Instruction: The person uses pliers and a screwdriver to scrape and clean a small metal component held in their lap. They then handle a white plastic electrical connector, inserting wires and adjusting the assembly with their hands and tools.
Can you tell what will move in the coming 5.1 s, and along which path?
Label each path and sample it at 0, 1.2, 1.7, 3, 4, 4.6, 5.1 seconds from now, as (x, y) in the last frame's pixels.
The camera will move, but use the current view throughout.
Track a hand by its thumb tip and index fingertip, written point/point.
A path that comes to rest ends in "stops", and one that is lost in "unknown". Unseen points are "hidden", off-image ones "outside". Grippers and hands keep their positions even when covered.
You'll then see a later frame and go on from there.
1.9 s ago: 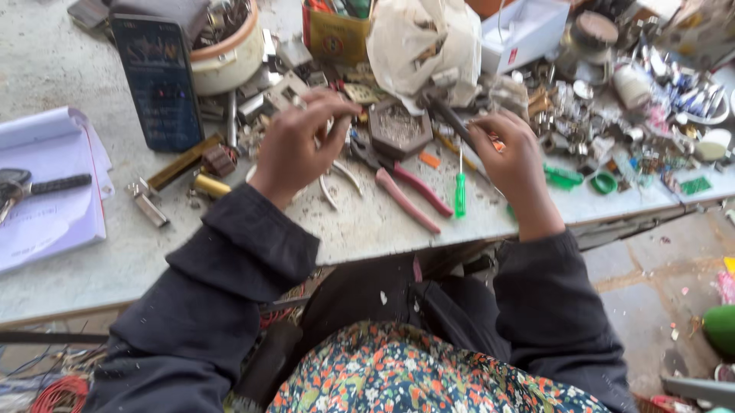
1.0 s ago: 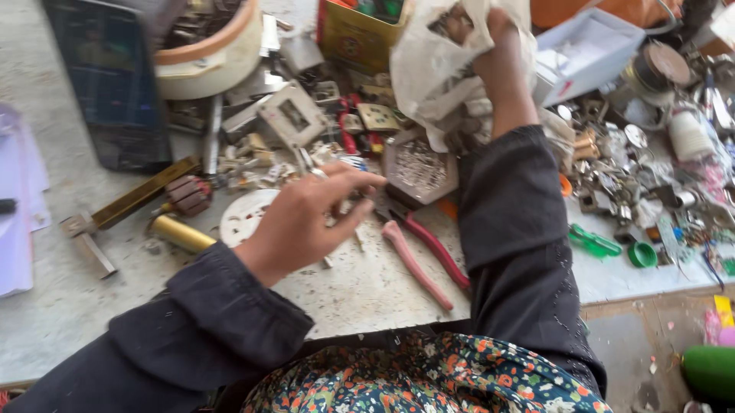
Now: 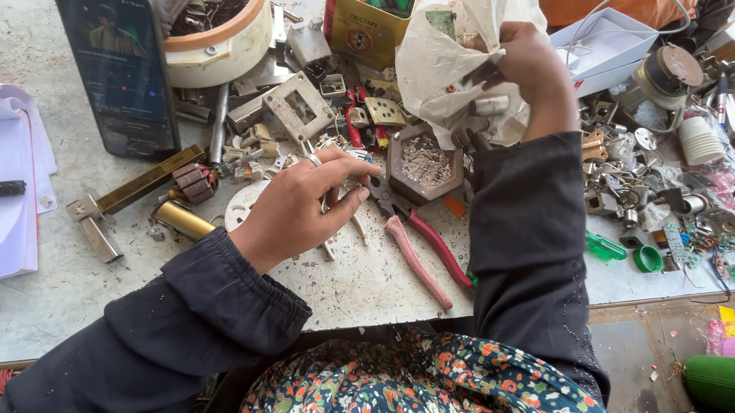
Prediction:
white plastic bag: (459, 63) (449, 67) (449, 67) (459, 66) (458, 61) (455, 67) (434, 64)
gray rectangular switch: hidden (367, 156) (365, 174) (358, 155) (360, 149) (347, 135) (348, 138)
left hand: (362, 196)/(377, 172) (344, 182)/(353, 157) (353, 193)/(342, 173) (337, 168)/(345, 163) (334, 159)/(343, 154) (321, 144)/(332, 143) (319, 145)/(332, 145)
right hand: (475, 46)/(474, 48) (385, 151)/(357, 142) (460, 101)/(453, 93) (482, 47)/(493, 36) (466, 63)/(475, 46) (478, 61)/(476, 44) (434, 85)/(433, 92)

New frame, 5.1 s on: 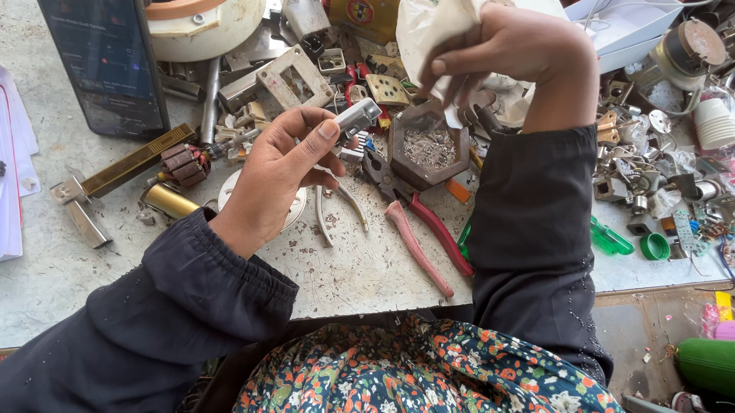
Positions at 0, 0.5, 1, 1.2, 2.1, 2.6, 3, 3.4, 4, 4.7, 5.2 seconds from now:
white plastic bag: (448, 40) (475, 45) (465, 48) (431, 43) (467, 42) (476, 44) (471, 42) (465, 35) (468, 30) (455, 25) (447, 43)
gray rectangular switch: (355, 118) (361, 126) (360, 126) (362, 125) (364, 127) (359, 131) (355, 135) (353, 136) (354, 132) (355, 133) (341, 122)
left hand: (325, 126)/(337, 126) (331, 134)/(344, 134) (331, 135)/(342, 135) (332, 135)/(345, 133) (332, 135)/(346, 133) (329, 145)/(344, 142) (323, 149)/(341, 141) (323, 148)/(339, 140) (324, 144)/(339, 142) (325, 145)/(341, 142) (309, 135)/(325, 133)
right hand: (447, 63)/(444, 70) (470, 61)/(481, 35) (487, 40)/(496, 17) (427, 66)/(440, 52) (494, 28)/(501, 6) (492, 26)/(499, 5) (494, 20)/(500, 0) (491, 22)/(497, 5) (479, 29)/(485, 15) (481, 5)/outside (498, 49)/(503, 34)

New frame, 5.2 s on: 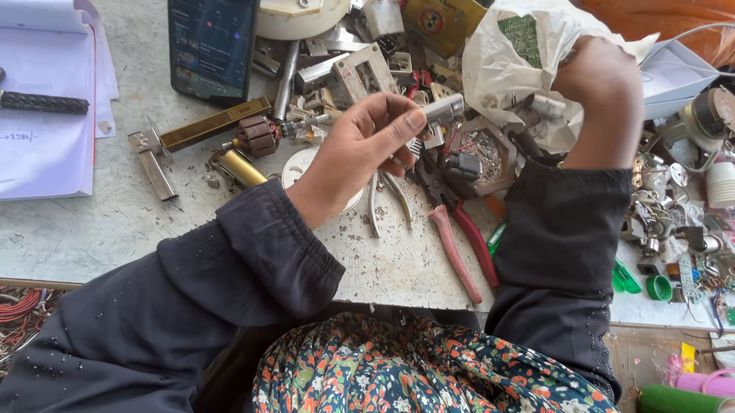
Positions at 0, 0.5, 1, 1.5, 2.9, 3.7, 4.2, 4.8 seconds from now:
white plastic bag: (534, 60) (573, 98) (573, 98) (573, 98) (573, 98) (535, 72) (540, 68) (546, 67)
gray rectangular switch: (441, 111) (441, 102) (420, 118) (423, 173) (396, 72) (420, 88) stops
beige rectangular component: hidden (516, 132) (436, 133) (445, 115) (433, 132) stops
left hand: (412, 117)/(418, 119) (414, 111)/(421, 113) (406, 113)/(418, 114) (421, 169)/(411, 164) (377, 76)/(385, 79) (408, 97)/(411, 86) stops
right hand: (565, 76)/(572, 63) (511, 156)/(491, 129) (429, 147)/(427, 123) (449, 120)/(444, 94) (423, 86)/(415, 69) (583, 61)/(588, 50) (528, 81)/(539, 63) (543, 112)/(553, 89)

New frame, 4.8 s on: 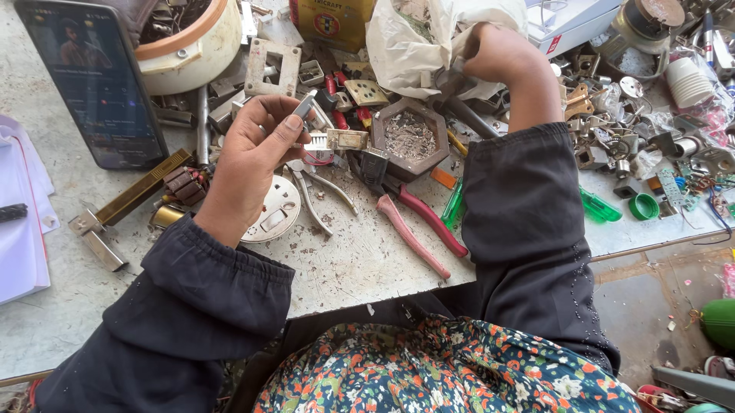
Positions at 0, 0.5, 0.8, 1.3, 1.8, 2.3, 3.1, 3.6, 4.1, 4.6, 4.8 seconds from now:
gray rectangular switch: (303, 108) (306, 107) (303, 107) (302, 103) (301, 124) (282, 125) (270, 116) (269, 127) (252, 124) (242, 120) (246, 119)
white two-pin plug with yellow wires and connector: hidden hidden hidden (489, 32) (373, 109) (315, 122) (300, 111) (303, 117) (281, 117) (271, 113) (280, 111)
blue wire with metal piece: hidden hidden hidden (464, 28) (389, 61) (353, 84) (339, 41) (308, 56) (332, 57) (338, 45) (327, 54)
left hand: (294, 120)/(298, 110) (296, 121)/(301, 110) (293, 118)/(298, 109) (286, 114)/(298, 109) (312, 130)/(321, 109) (300, 124)/(307, 109) (282, 106)/(297, 100) (301, 124)/(292, 95) (282, 117)/(281, 101) (270, 112)/(270, 95) (270, 110)/(274, 93)
right hand: (465, 74)/(468, 48) (451, 54)/(461, 21) (419, 70)/(430, 41) (467, 13)/(469, 12) (393, 93)/(383, 68) (363, 117)/(356, 95) (359, 68)/(339, 29) (316, 129)/(296, 100) (350, 74)/(327, 37) (337, 87)/(319, 60) (348, 69)/(325, 31)

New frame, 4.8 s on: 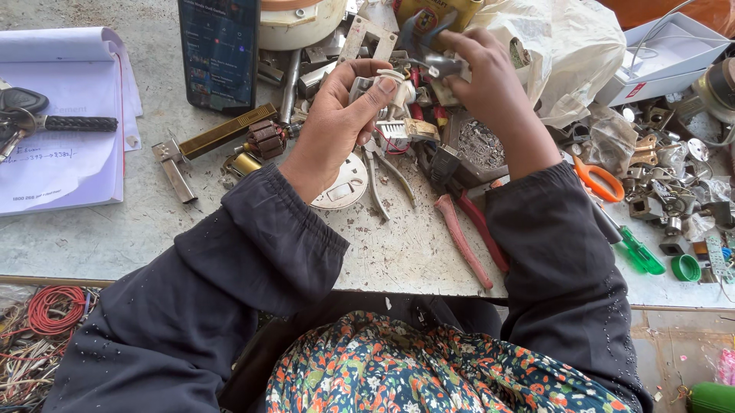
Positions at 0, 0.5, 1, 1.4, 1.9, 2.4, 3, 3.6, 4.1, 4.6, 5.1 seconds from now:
gray rectangular switch: (358, 89) (378, 115) (396, 137) (410, 194) (410, 194) (410, 194) hidden hidden hidden hidden hidden
white two-pin plug with yellow wires and connector: (393, 89) (403, 89) (466, 37) (501, 137) (497, 324) (479, 373) (475, 375) (456, 358) (462, 386) (450, 401) (448, 402)
blue wire with metal piece: (434, 55) (421, 25) (421, 25) (421, 25) hidden hidden hidden hidden hidden hidden hidden
left hand: (389, 85)/(390, 74) (378, 77)/(384, 76) (404, 151)/(430, 128) (439, 151)/(450, 112) (502, 338)/(526, 315) (470, 342)/(493, 345) (477, 396)/(488, 352) (460, 366)/(467, 352) (470, 392)/(479, 376) outside outside
right hand: (448, 74)/(440, 33) (414, 104)/(397, 65) (476, 54)/(479, 10) (517, 150)/(503, 129) (521, 317)/(490, 312) (525, 412)/(516, 401) (510, 406)/(500, 388) (542, 410)/outside outside outside outside/(498, 412)

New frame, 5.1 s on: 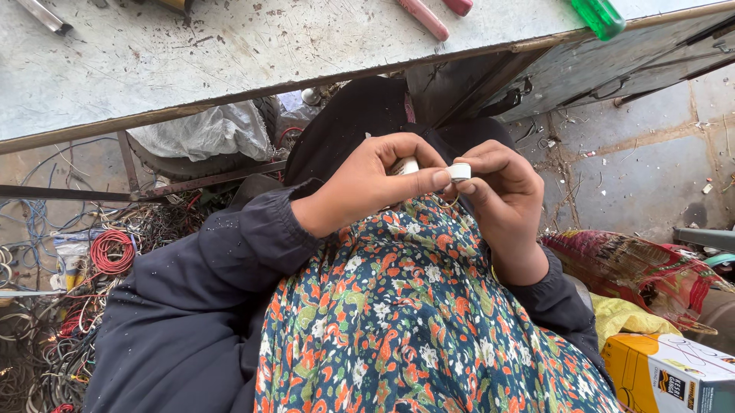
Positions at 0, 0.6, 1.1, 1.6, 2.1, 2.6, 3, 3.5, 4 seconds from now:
white two-pin plug with yellow wires and connector: (407, 168) (402, 166) (405, 167) (413, 151) (426, 151) (432, 155) (441, 173) (430, 160) (391, 125)
left hand: (441, 179)/(443, 177) (440, 181)/(441, 168) (436, 178)/(443, 158) (427, 166)/(437, 147) (416, 146)/(444, 132) (429, 175)/(441, 136) (437, 192)/(452, 155) (435, 183)/(447, 148) (405, 138)/(407, 104)
right hand: (465, 181)/(464, 166) (470, 180)/(463, 167) (446, 188)/(455, 155) (515, 164)/(523, 141) (517, 158)/(505, 142) (447, 173)/(454, 157) (454, 175)/(456, 167) (450, 170)/(441, 165) (473, 134)/(474, 126)

